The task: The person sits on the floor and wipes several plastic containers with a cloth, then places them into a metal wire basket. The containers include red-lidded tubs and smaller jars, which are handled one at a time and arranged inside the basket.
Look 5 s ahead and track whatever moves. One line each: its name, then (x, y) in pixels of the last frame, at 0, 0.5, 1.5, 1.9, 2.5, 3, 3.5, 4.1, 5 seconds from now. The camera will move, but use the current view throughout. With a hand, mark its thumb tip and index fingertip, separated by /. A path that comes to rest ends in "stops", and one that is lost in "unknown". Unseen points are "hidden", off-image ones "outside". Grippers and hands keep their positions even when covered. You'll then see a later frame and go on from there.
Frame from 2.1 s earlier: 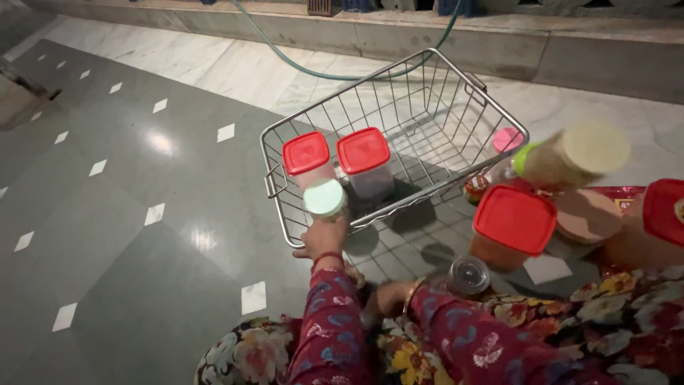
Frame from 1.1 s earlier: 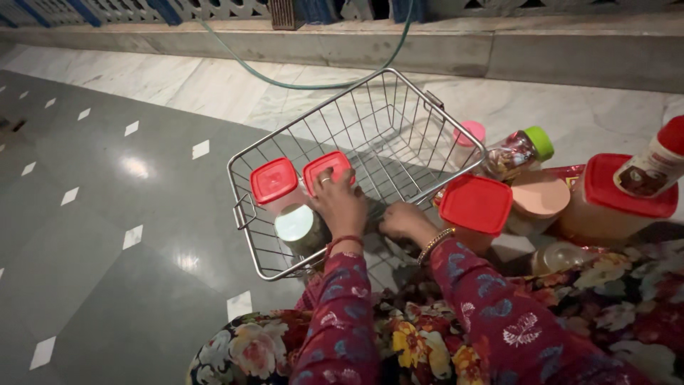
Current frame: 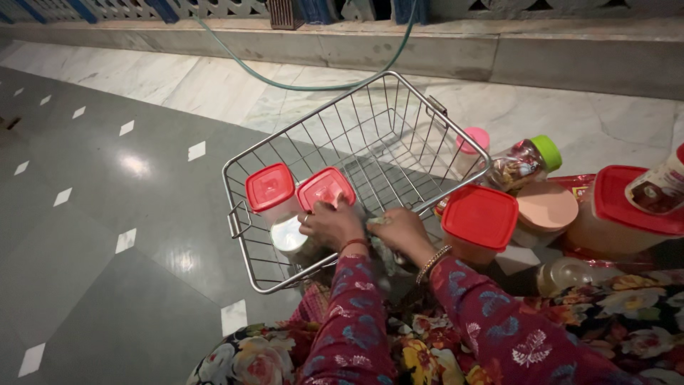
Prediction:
red-lidded tub with dark contents: (328, 195) (339, 195) (321, 162) (325, 182) stops
slim jar of orange-brown spice: (453, 297) (453, 297) (453, 297) (453, 297) (453, 297) hidden hidden (431, 271) hidden
grey-green cloth: (383, 250) (370, 245) (372, 245) (386, 243) (424, 232) (462, 241) (453, 261) (463, 260) hidden
left hand: (343, 195)/(327, 208) (338, 200)/(325, 219) (308, 172)/(312, 174) (358, 176)/(364, 183) (420, 187)/(419, 193) (440, 229)/(428, 226) (433, 247)/(422, 239) (414, 232)/(416, 239) (437, 217)/(428, 213)
right hand: (369, 226)/(381, 231) (360, 222)/(368, 210) (359, 225)/(359, 211) (374, 213)/(375, 197) (423, 197)/(421, 204) (453, 205)/(453, 206) (442, 223)/(456, 226) (441, 228)/(461, 232) (458, 245)/(463, 249)

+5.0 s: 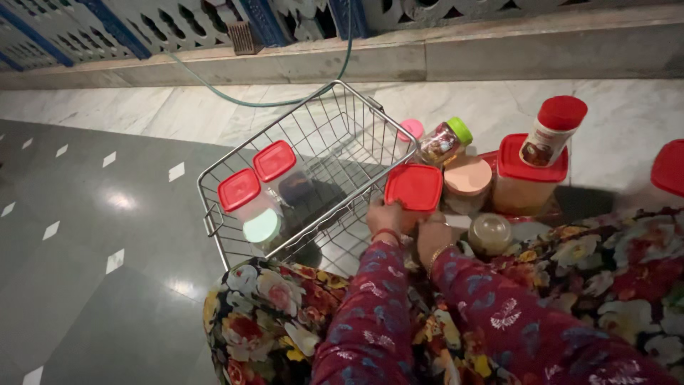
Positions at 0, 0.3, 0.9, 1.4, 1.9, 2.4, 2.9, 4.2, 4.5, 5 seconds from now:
red-lidded tub with orange contents: (413, 195) (413, 198) (414, 188) (392, 163) (347, 158) (320, 164) (309, 183) (305, 210) stops
grey-green cloth: hidden hidden hidden (417, 231) (388, 231) (360, 232) (348, 243) (341, 269) (343, 268) (349, 268)
left hand: (394, 199)/(387, 198) (398, 205)/(391, 203) (383, 180)/(390, 184) (357, 159)/(364, 164) (318, 172)/(321, 170) (293, 186)/(296, 184) (293, 206)/(292, 202) (292, 231)/(294, 234) (287, 232)/(275, 237) (301, 222)/(272, 231)
right hand: (417, 222)/(423, 226) (425, 236)/(426, 231) (384, 230)/(385, 213) (402, 218)/(409, 197) (366, 202)/(375, 187) (353, 202)/(353, 182) (322, 216)/(328, 199) (316, 248)/(324, 215) (314, 244)/(319, 216) (322, 242)/(320, 222)

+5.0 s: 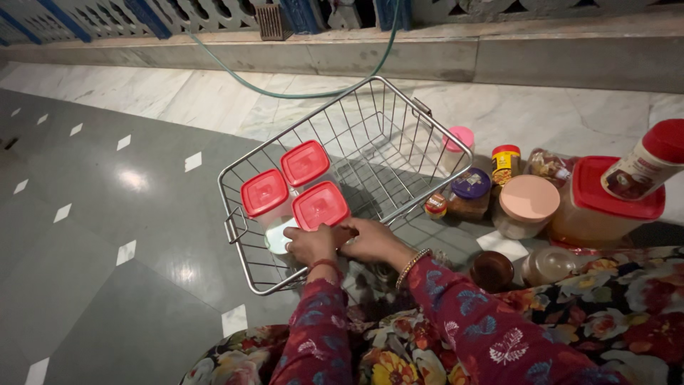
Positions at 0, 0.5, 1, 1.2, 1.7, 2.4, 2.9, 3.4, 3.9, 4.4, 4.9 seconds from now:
red-lidded tub with orange contents: (324, 211) (325, 207) (319, 208) (322, 205) (320, 203) (339, 202) stops
slim jar of orange-brown spice: (491, 271) (491, 271) (491, 271) (491, 271) (491, 271) (491, 271) hidden hidden hidden (522, 216) (507, 196)
grey-green cloth: (370, 280) (375, 280) (377, 282) (379, 283) (385, 282) (400, 268) (454, 245) (503, 266) (511, 259) (523, 249) (515, 233)
left hand: (322, 224)/(290, 231) (336, 225)/(329, 219) (328, 224)/(320, 220) (326, 222)/(322, 217) (325, 220)/(320, 214) (382, 196)/(364, 195) (473, 185)/(457, 189) (502, 242)/(491, 236) (494, 240)/(495, 235) (503, 192)/(485, 186) (489, 169)/(465, 169)
right hand: (342, 250)/(342, 227) (352, 255)/(347, 231) (349, 258)/(350, 230) (349, 260)/(352, 229) (353, 260)/(354, 229) (387, 235)/(381, 213) (439, 204)/(446, 196) (498, 229)/(506, 222) (497, 243)/(499, 244) (517, 175)/(559, 153) (515, 179)/(494, 179)

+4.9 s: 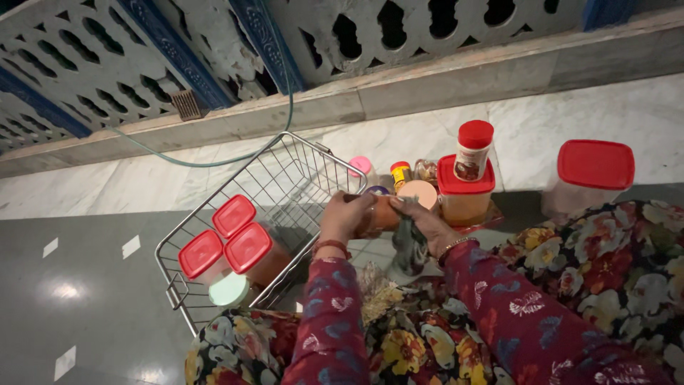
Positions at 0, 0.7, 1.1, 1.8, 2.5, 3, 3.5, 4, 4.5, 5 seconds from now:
slim jar of orange-brown spice: (376, 214) (370, 208) (372, 201) (368, 194) (373, 189) (372, 186) (376, 185) (369, 186) (360, 179) (350, 180)
grey-green cloth: (408, 242) (403, 241) (398, 241) (391, 236) (389, 234) (387, 232) (391, 233) (388, 234) stops
left hand: (373, 195)/(358, 199) (361, 203)/(353, 192) (370, 208)/(359, 186) (377, 201)/(358, 177) (375, 196)/(375, 186) (378, 194)/(373, 184) (384, 207)/(385, 199) (371, 202)/(369, 183) (371, 196)/(322, 150) (363, 190)/(309, 157)
right hand: (394, 199)/(382, 201) (389, 188)/(375, 192) (394, 181)/(377, 188) (392, 184)/(380, 184) (396, 172)/(379, 188) (392, 171)/(375, 182) (402, 173)/(385, 179) (387, 177)/(374, 184) (380, 182)/(370, 184) (370, 203)/(361, 196)

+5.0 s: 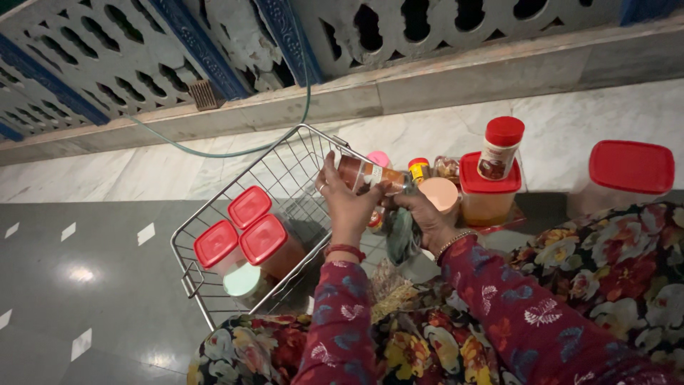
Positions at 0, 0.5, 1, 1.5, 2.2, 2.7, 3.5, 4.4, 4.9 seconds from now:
slim jar of orange-brown spice: (370, 175) (357, 179) (346, 185) (311, 196) (244, 246) (239, 271) (270, 268) (262, 267) (255, 275)
grey-green cloth: (402, 233) (397, 236) (385, 241) (355, 252) (327, 287) (322, 295) (327, 296) (333, 293) (334, 291)
left hand: (381, 186)/(328, 151) (373, 185)/(308, 168) (368, 207)/(311, 168) (329, 199)/(281, 187) (259, 234)/(212, 232) (265, 265)/(225, 267) (291, 268)/(256, 257) (288, 267)/(254, 264) (284, 271)/(246, 273)
right hand: (388, 199)/(378, 193) (381, 195)/(369, 196) (374, 188)/(361, 190) (337, 230)/(330, 222) (296, 267)/(288, 259) (294, 277)/(289, 270) (300, 276)/(292, 271) (304, 269)/(302, 261) (306, 264)/(310, 263)

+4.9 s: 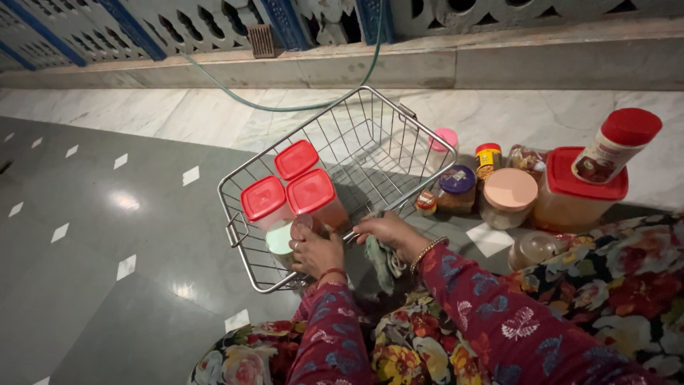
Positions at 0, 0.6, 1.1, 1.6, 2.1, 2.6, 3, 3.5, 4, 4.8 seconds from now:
slim jar of orange-brown spice: (308, 229) (332, 228) stops
round jar with peach lid: (508, 198) (508, 198) (508, 198) (507, 189) (507, 193) (510, 193) (500, 190) (487, 162) (441, 144) (376, 179)
grey-green cloth: (381, 260) (398, 236) (449, 216) (497, 214) (497, 218) (498, 219) (496, 215) (485, 196) (442, 193) (397, 228)
left hand: (332, 230)/(296, 225) (376, 204)/(341, 193) (448, 181)/(443, 184) (502, 200)/(493, 195) (500, 211)/(489, 205) (511, 211)/(495, 205) (509, 209)/(497, 202) (487, 177)/(465, 162) (424, 154)/(415, 154) (365, 189)/(354, 190)
right hand: (358, 228)/(360, 227) (388, 197)/(383, 203) (457, 173)/(450, 178) (507, 188)/(504, 192) (505, 203)/(501, 206) (507, 202)/(505, 204) (498, 201)/(498, 205) (493, 176)/(495, 178) (450, 157)/(462, 148) (391, 190)/(400, 190)

